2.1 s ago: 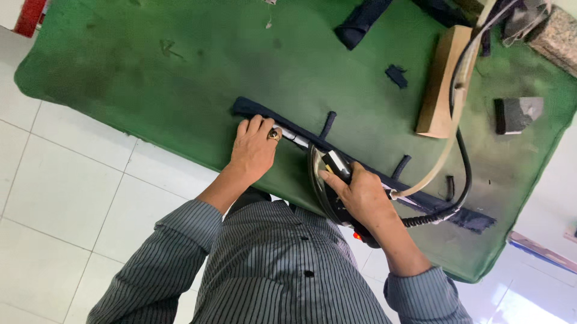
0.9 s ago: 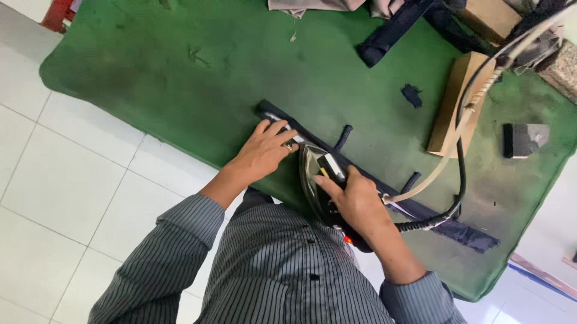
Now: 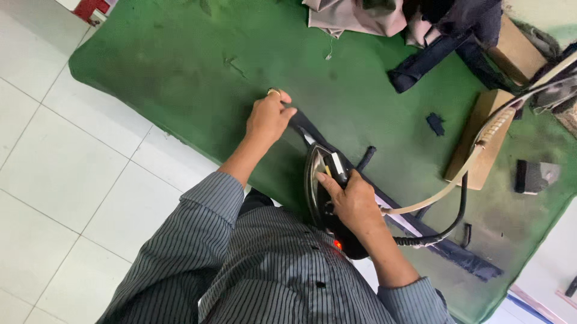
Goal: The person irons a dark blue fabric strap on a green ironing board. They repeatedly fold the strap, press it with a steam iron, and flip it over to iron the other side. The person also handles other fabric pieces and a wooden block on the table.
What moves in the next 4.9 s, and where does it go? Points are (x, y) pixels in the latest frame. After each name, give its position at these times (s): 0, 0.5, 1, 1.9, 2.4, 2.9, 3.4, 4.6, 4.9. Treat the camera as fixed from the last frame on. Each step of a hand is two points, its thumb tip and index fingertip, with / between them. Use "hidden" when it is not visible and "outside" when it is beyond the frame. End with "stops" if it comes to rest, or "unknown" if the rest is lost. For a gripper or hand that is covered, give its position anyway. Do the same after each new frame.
steam iron with black handle: (332, 193) (309, 174) (306, 171) (361, 219) (398, 255) (385, 230) (344, 197) (416, 251) (441, 278)
dark blue fabric strap with loops: (379, 194) (368, 188) (369, 189) (386, 194) (395, 201) (392, 198) (388, 195) (389, 195) (410, 208)
left hand: (294, 109)/(289, 100) (290, 119)/(309, 111) (300, 105)/(301, 108) (308, 123)/(314, 108) (305, 122)/(291, 97) (291, 119)/(289, 98) (286, 124)/(293, 107) (292, 127)/(302, 115) (315, 154)/(333, 137)
right hand: (319, 172)/(339, 188) (296, 146)/(314, 167) (293, 144)/(309, 167) (359, 207)/(374, 220) (391, 244)/(406, 254) (380, 219)/(394, 227) (333, 179)/(351, 190) (405, 246)/(421, 254) (438, 268)/(450, 287)

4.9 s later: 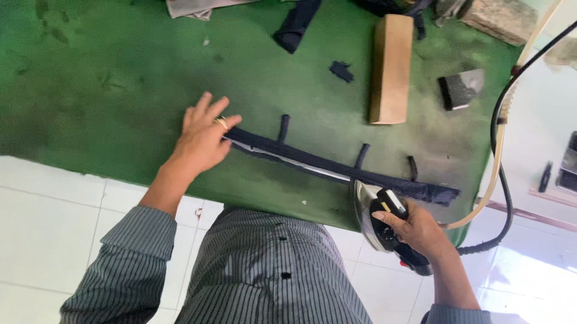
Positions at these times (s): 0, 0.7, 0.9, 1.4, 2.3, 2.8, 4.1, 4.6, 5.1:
steam iron with black handle: (386, 221) (458, 237) (477, 181) (463, 138) (466, 142) stops
dark blue fabric strap with loops: (329, 166) (320, 172) (243, 76) (185, 109) (183, 112) (203, 98) (208, 104) stops
left hand: (229, 144)/(240, 122) (313, 171)/(307, 166) (247, 92)/(234, 92) (203, 118)/(184, 134) (241, 141)/(197, 122) (287, 188)/(294, 177) (299, 192)/(308, 183) (293, 192)/(306, 181) (298, 188)/(304, 179)
right hand: (376, 213)/(394, 227) (472, 209)/(479, 239) (502, 149)/(496, 178) (480, 106)/(518, 99) (299, 189)/(290, 182) (302, 177)/(303, 170) (311, 168)/(315, 164) (308, 178)/(313, 173) (315, 176)/(320, 177)

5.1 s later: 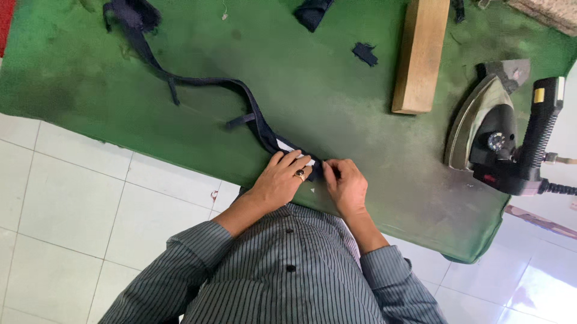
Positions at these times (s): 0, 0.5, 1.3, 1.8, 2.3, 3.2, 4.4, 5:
steam iron with black handle: (499, 140) (499, 140) (499, 140) (499, 140) (499, 140) (499, 140) (368, 168) (335, 147)
left hand: (305, 175)/(312, 167) (301, 175)/(315, 163) (312, 167)/(303, 168) (319, 161)/(317, 160) (322, 155)/(319, 149) (303, 175)/(312, 163) (295, 171)/(298, 167) (245, 142)/(245, 136)
right hand: (324, 165)/(329, 167) (331, 177)/(327, 172) (329, 181)/(318, 171) (327, 183)/(318, 171) (327, 183)/(318, 170) (372, 169)/(365, 152) (346, 182)/(366, 167) (311, 168)/(332, 146)

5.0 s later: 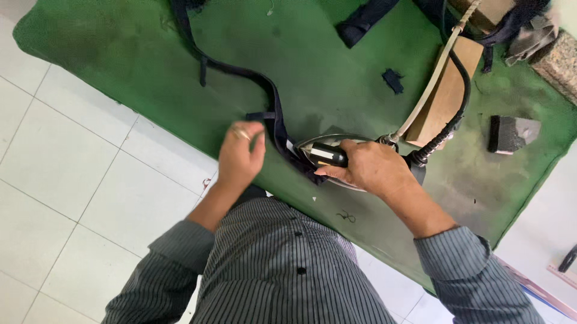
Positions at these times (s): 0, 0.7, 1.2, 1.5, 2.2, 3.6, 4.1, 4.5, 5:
steam iron with black handle: (353, 161) (343, 155) (348, 163) (361, 179) (365, 183) (309, 143) (306, 139) (332, 145) (349, 168)
dark blue fabric strap with loops: (248, 73) (205, 110) (198, 108) (231, 53) (207, 80) (216, 100) (213, 97) (214, 100) (217, 102)
left hand: (265, 136)/(265, 131) (229, 132)/(213, 141) (224, 111)/(192, 109) (248, 65)/(244, 45) (298, 170)/(307, 158) (264, 178)/(270, 167) (239, 159)/(240, 152) (248, 162)/(251, 157) (280, 170)/(275, 167)
right hand: (325, 176)/(349, 160) (311, 180)/(331, 157) (317, 183)/(340, 165) (326, 190)/(360, 177) (335, 192)/(362, 182) (272, 157)/(299, 143) (269, 158)/(297, 143) (296, 154)/(325, 146) (319, 184)/(343, 168)

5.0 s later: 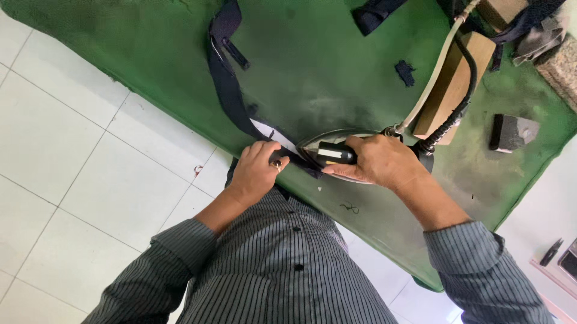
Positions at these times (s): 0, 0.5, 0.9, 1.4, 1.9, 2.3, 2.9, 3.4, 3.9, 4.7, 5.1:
steam iron with black handle: (359, 157) (363, 180) (438, 225) (494, 186) stops
dark blue fabric strap with loops: (224, 81) (220, 74) (226, 61) (256, 62) (284, 77) (286, 100) (334, 166) (324, 153) (311, 146) (461, 104) (276, 98)
left hand: (286, 157)/(281, 153) (280, 174)/(288, 168) (291, 168)/(306, 164) (318, 145)/(325, 137) (338, 167)/(346, 153) (322, 169)/(322, 148) (220, 118)/(199, 109) (228, 94)/(219, 81) (202, 71)/(193, 44) (318, 165)/(312, 166) (230, 36)/(225, 12)
right hand: (329, 171)/(352, 156) (337, 173)/(365, 175) (471, 197)/(457, 220) (553, 159)/(542, 175) (368, 152)/(361, 154) (418, 148)/(414, 157) (487, 214)/(475, 227) (463, 217)/(458, 225) (416, 217)/(446, 220) outside (390, 160)/(393, 160)

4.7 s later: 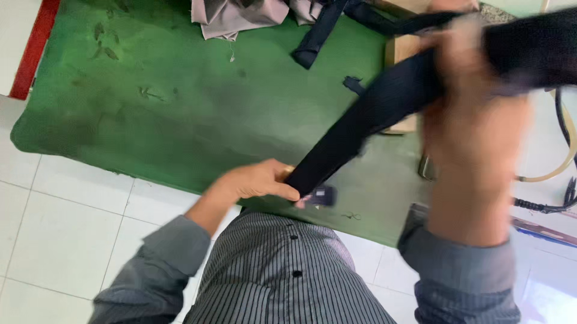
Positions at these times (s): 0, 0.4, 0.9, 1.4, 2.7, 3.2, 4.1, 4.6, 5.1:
steam iron with black handle: (427, 167) (427, 167) (427, 167) (427, 167) (427, 167) (477, 147) (327, 165) (337, 174) (237, 141)
dark blue fabric strap with loops: (379, 106) (251, 143) (250, 155) (284, 150) (241, 152) (242, 149) (230, 150) (244, 157) (225, 144)
left hand: (293, 189)/(291, 191) (195, 110)/(187, 93) (243, 161)/(240, 164) (197, 100)/(196, 109) (328, 201)/(328, 176) (322, 204)/(313, 175) (276, 164)/(273, 151) (243, 152)/(237, 147) (164, 128)/(157, 110)
right hand: (456, 31)/(439, 21) (367, 162)/(371, 160) (368, 186)/(365, 194) (410, 172)/(411, 176) (377, 189)/(383, 196) (489, 123)/(494, 137) (312, 187)/(331, 176) (343, 204)/(367, 193) (237, 158)/(266, 155)

